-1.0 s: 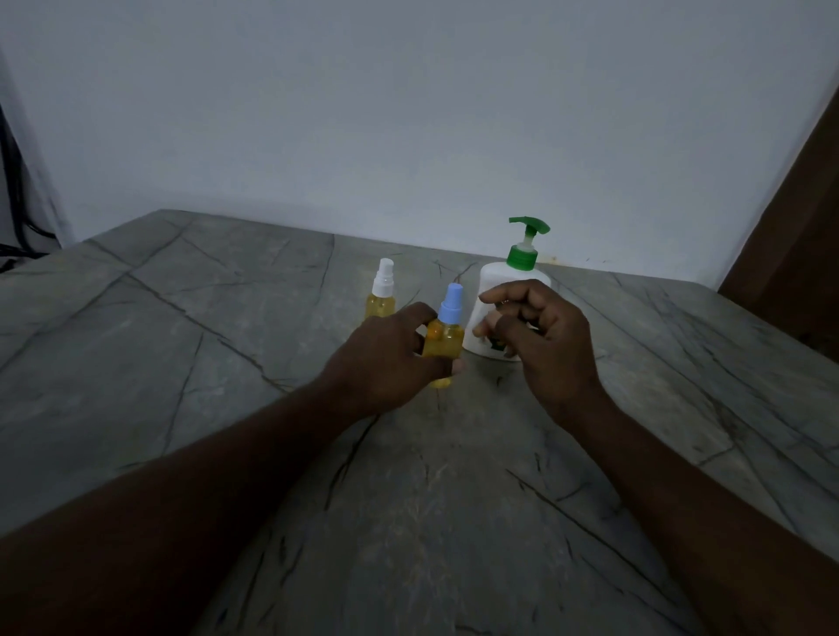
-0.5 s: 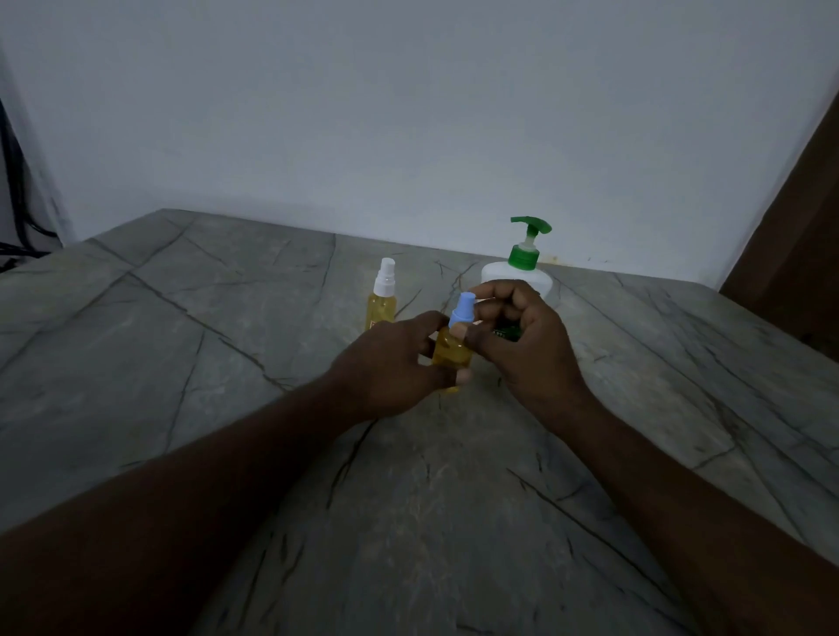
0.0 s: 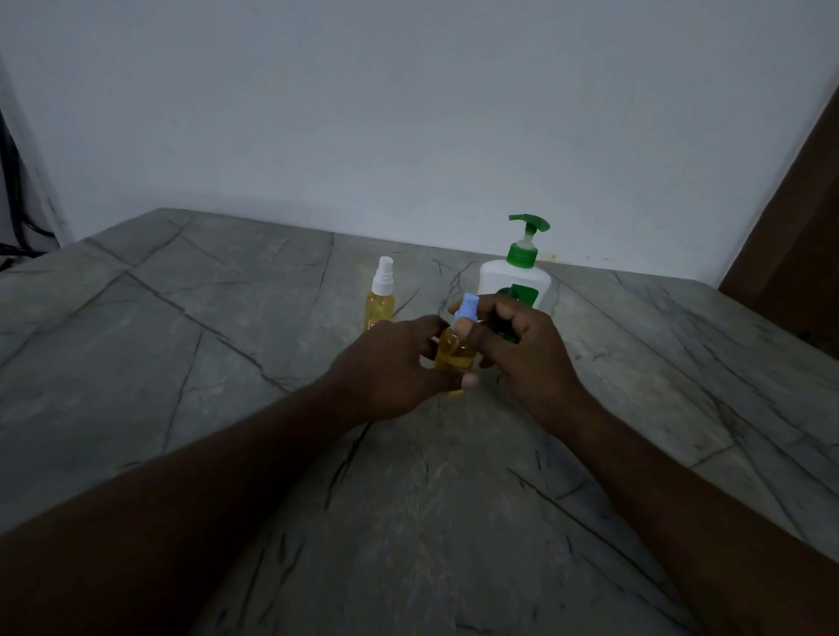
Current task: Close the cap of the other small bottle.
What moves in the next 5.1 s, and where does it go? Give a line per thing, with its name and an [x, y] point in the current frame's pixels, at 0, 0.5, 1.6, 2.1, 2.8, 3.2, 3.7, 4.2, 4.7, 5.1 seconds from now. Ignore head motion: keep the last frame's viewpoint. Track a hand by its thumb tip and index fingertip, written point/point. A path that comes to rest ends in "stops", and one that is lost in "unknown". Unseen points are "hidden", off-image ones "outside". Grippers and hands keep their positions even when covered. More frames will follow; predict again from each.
small yellow spray bottle with blue top: [458, 346] [457, 344] [457, 339] [452, 337] [438, 322] [420, 307] stops
white Dettol bottle with green pump: [513, 291] [513, 291] [513, 291] [513, 291] [513, 291] [513, 291] [513, 291] [513, 291] [489, 293] [491, 294]
left hand: [475, 372]/[455, 334] [475, 373]/[452, 334] [472, 362]/[444, 339] [447, 363]/[416, 346] [380, 349]/[369, 292] [387, 335]/[375, 299] [382, 329]/[371, 304] [392, 334]/[372, 294] [387, 336]/[369, 285] [386, 333]/[369, 283]
right hand: [460, 321]/[459, 312] [466, 319]/[456, 306] [463, 316]/[466, 305] [451, 317]/[459, 313] [416, 335]/[442, 294] [400, 315]/[426, 280] [399, 316]/[427, 274] [522, 254]/[570, 253] [469, 313]/[497, 275] [471, 315]/[495, 278]

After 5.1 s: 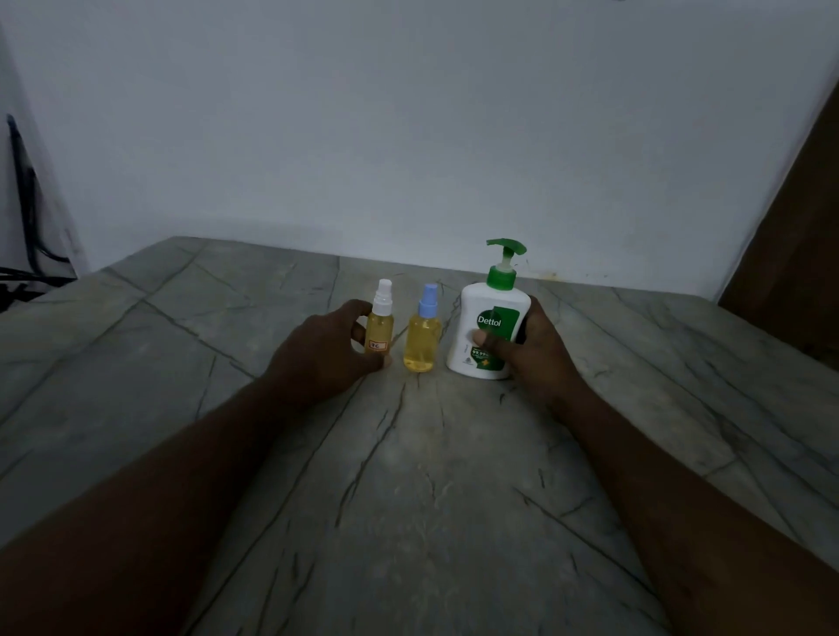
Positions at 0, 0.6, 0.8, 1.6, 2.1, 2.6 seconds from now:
left hand: [391, 355]/[374, 306] [390, 355]/[372, 305] [394, 356]/[373, 304] [398, 352]/[373, 294] [396, 351]/[370, 290] [401, 277]/[362, 229]
right hand: [473, 336]/[495, 300] [472, 335]/[496, 300] [513, 270]/[522, 258] [489, 241]/[485, 252] [483, 242]/[488, 255] [478, 323]/[514, 296]

